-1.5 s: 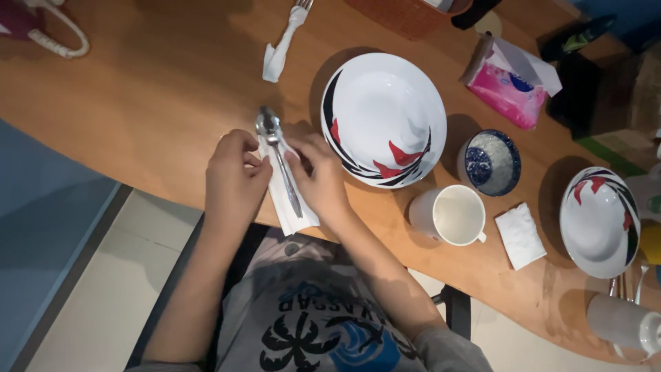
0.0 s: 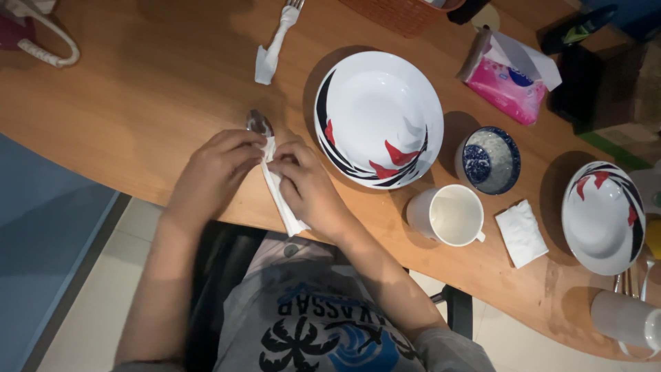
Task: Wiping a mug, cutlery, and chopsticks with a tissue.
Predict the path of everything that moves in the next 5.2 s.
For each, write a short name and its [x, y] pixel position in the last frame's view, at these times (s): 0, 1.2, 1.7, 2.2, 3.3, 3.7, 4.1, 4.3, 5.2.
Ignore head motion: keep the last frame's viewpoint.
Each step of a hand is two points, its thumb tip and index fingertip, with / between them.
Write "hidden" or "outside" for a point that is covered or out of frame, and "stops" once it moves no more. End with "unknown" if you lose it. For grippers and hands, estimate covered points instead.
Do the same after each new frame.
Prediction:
metal spoon: [272, 160] [275, 162] [277, 165] [279, 168] [279, 163] [277, 167] [277, 171] [279, 171] [281, 179]
white tissue: [281, 193] [283, 182] [285, 186] [284, 180] [284, 176] [282, 185] [274, 189] [275, 186] [272, 195]
left hand: [257, 160]/[258, 148] [263, 158]/[264, 148] [268, 159]/[268, 151] [269, 147]/[254, 116] [260, 152]/[257, 147] [261, 154]/[261, 153] [281, 169]/[278, 154] [280, 171]/[274, 145] [269, 161]/[269, 158]
right hand: [285, 180]/[269, 168] [284, 169]/[284, 163] [287, 179]/[285, 167] [285, 184]/[285, 168] [278, 156]/[289, 139] [277, 155]/[288, 134] [292, 123]/[291, 114] [295, 119]/[294, 112] [288, 130]/[288, 123]

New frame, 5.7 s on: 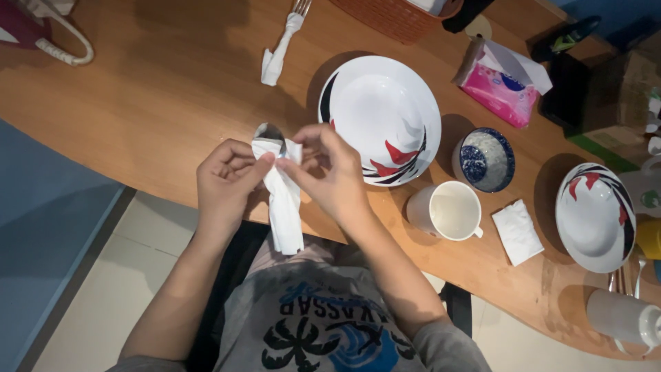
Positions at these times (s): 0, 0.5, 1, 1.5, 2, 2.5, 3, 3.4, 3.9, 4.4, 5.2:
metal spoon: [279, 181] [282, 184] [280, 180] [273, 172] [277, 175] [276, 176] [275, 176] [282, 180] [276, 181] [257, 168] [259, 167]
white tissue: [282, 194] [287, 195] [285, 195] [278, 180] [286, 184] [289, 187] [290, 192] [292, 193] [281, 189] [259, 177] [260, 169]
left hand: [266, 157]/[258, 160] [265, 159]/[263, 162] [264, 158]/[263, 158] [255, 150]/[248, 156] [259, 152]/[255, 146] [261, 154]/[257, 148] [257, 157]/[253, 150] [265, 162]/[265, 151] [264, 162]/[261, 154] [245, 147]/[239, 138] [244, 148]/[237, 146]
right hand: [279, 165]/[297, 143] [281, 169]/[281, 155] [301, 173]/[280, 159] [271, 203]/[288, 168] [289, 188]/[298, 185] [291, 183]/[296, 179] [295, 174]/[292, 177] [295, 181]/[295, 183] [289, 194]/[285, 179] [252, 235]/[262, 184] [265, 204]/[270, 184]

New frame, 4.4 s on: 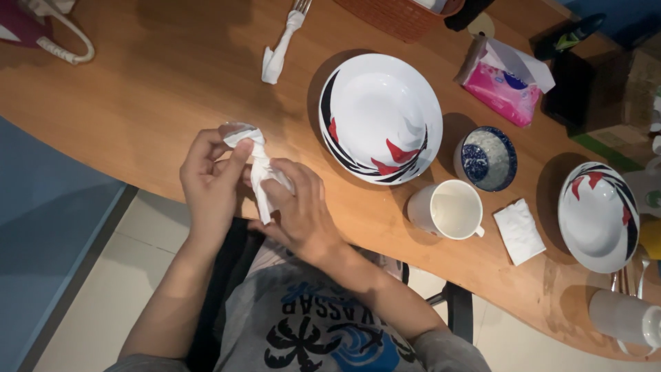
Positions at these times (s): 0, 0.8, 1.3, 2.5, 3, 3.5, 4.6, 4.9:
white tissue: [261, 174] [262, 166] [277, 179] [262, 171] [257, 161] [256, 162] [250, 159] [258, 169]
left hand: [247, 144]/[242, 135] [246, 145]/[239, 143] [244, 145]/[244, 142] [238, 143]/[237, 137] [230, 137]/[228, 133] [228, 137]/[224, 137] [231, 138]/[224, 138] [237, 137]/[231, 135]
right hand: [253, 231]/[264, 181] [266, 201]/[272, 181] [296, 170]/[288, 170] [275, 197]/[279, 174] [276, 196]/[277, 169] [284, 187]/[282, 183] [276, 199]/[268, 181] [281, 195]/[280, 183]

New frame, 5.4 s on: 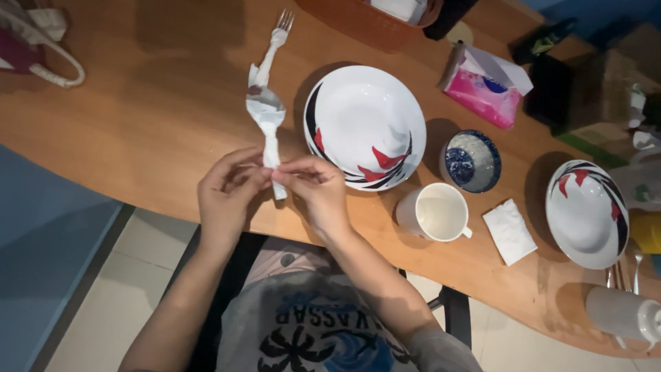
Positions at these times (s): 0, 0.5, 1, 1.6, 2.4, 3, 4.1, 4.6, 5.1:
metal spoon: [271, 139] [305, 41] [294, 59] [278, 85] [276, 90] [278, 88] [282, 102] stops
white tissue: [271, 143] [303, 49] [294, 61] [278, 87] [276, 91] [277, 91] [280, 107] stops
fork with tissue-covered handle: [268, 57] [277, 42] [271, 60] [259, 83] [261, 84] [255, 81] [256, 93] stops
white plate with red and black pattern: [365, 128] [365, 128] [365, 128] [365, 128] [365, 128] [365, 128] [367, 134] [366, 159] [366, 159]
white mug with small print: [435, 212] [435, 212] [435, 212] [435, 212] [435, 212] [435, 212] [435, 212] [435, 212] [443, 225]
left hand: [266, 172]/[263, 155] [269, 71]/[268, 54] [263, 92]/[261, 83] [249, 117]/[249, 106] [250, 115]/[250, 103] [246, 113]/[246, 99] [316, 144]/[312, 110] [326, 162]/[318, 120] [435, 260]/[439, 186]
right hand: [280, 176]/[283, 168] [300, 75]/[305, 70] [292, 76]/[293, 72] [274, 107]/[276, 106] [266, 117]/[268, 107] [268, 117]/[266, 112] [435, 136]/[431, 128] [458, 160]/[452, 154] [495, 231]/[468, 228]

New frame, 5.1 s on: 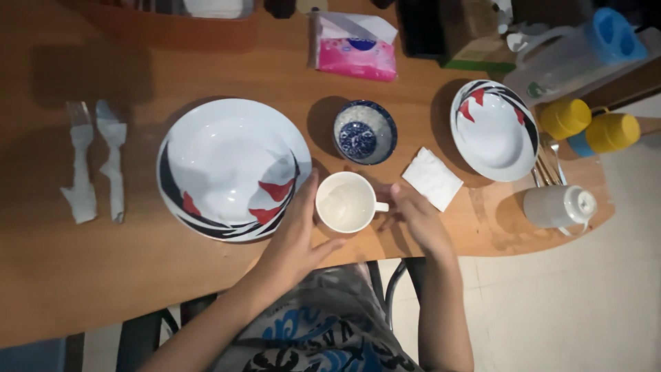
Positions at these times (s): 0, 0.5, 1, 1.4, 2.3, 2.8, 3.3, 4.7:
white mug with small print: [345, 204] [349, 205] [271, 125] [144, 64] [154, 73] [166, 73] [118, 105] [118, 105]
left hand: [345, 244]/[315, 174] [351, 240]/[325, 177] [263, 162]/[233, 98] [97, 55]/[119, 40] [109, 61]/[128, 48] [128, 73]/[136, 64] [271, 140]/[228, 84] [549, 190]/[554, 179]
right hand: [395, 186]/[375, 192] [396, 197]/[368, 201] [331, 119]/[316, 123] [190, 46]/[186, 61] [192, 61]/[189, 72] [216, 71]/[211, 65] [337, 123]/[323, 104] [596, 171]/[599, 160]

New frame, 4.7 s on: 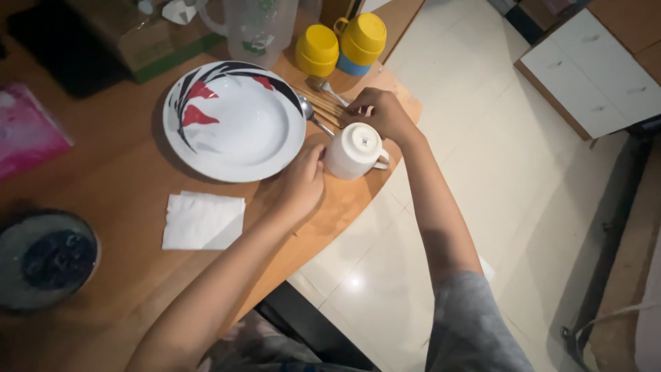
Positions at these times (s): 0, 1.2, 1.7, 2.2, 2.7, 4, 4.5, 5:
pair of wooden chopsticks: [330, 107] [356, 121] [373, 117] [177, 171] [52, 280] [18, 282] [55, 281] [67, 294]
folded white tissue: [203, 221] [203, 221] [203, 221] [203, 221] [203, 221] [147, 259] [111, 310] [105, 312]
left hand: [319, 160]/[322, 145] [348, 149]/[349, 141] [327, 157]/[329, 143] [134, 310]/[157, 278] outside outside outside outside
right hand: [349, 121]/[347, 109] [374, 140]/[375, 134] [381, 124]/[384, 123] [134, 249]/[140, 240] outside [107, 284]/[107, 271] [49, 355]/[43, 339] [31, 354]/[25, 336]

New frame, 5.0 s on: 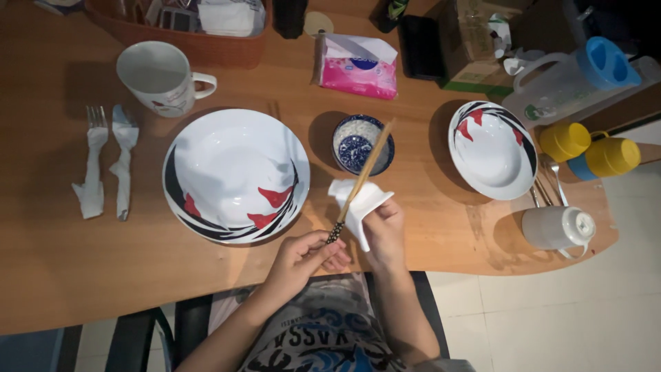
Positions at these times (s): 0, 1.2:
pair of wooden chopsticks: [362, 181] [376, 191]
folded white tissue: [360, 207] [372, 218]
left hand: [333, 247]/[342, 248] [343, 255]/[354, 258]
right hand: [359, 206]/[357, 192] [371, 213]/[368, 197]

